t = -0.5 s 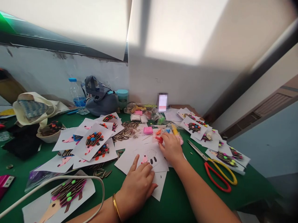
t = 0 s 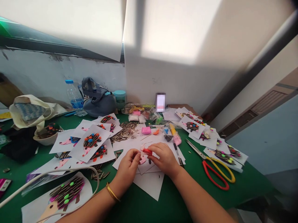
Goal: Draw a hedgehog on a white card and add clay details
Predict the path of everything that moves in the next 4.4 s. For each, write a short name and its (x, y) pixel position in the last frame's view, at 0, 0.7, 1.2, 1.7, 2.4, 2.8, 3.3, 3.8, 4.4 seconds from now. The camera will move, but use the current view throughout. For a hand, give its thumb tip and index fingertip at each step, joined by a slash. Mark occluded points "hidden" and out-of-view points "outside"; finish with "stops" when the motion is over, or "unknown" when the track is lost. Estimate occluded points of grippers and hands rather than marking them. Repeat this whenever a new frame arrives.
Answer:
red clay in clear wrapper: (147, 152) (152, 139) stops
orange clay in clear wrapper: (156, 132) (155, 132) (146, 158) (145, 156) (146, 155) (145, 157) (145, 158) (147, 154) (145, 158)
left hand: (140, 153)/(141, 155) (137, 151)/(139, 154) (133, 148)/(135, 145) (139, 152)/(137, 151) (142, 154)/(139, 154) (144, 156)/(141, 157) (143, 155)/(140, 158) (142, 156)/(138, 155) (145, 156)/(142, 159)
right hand: (149, 156)/(147, 151) (160, 133)/(157, 133) (152, 154)/(144, 153) (149, 158)/(145, 156) (153, 154)/(147, 152) (150, 156)/(145, 154) (147, 162)/(144, 154) (153, 152)/(153, 155) (149, 157)/(149, 159)

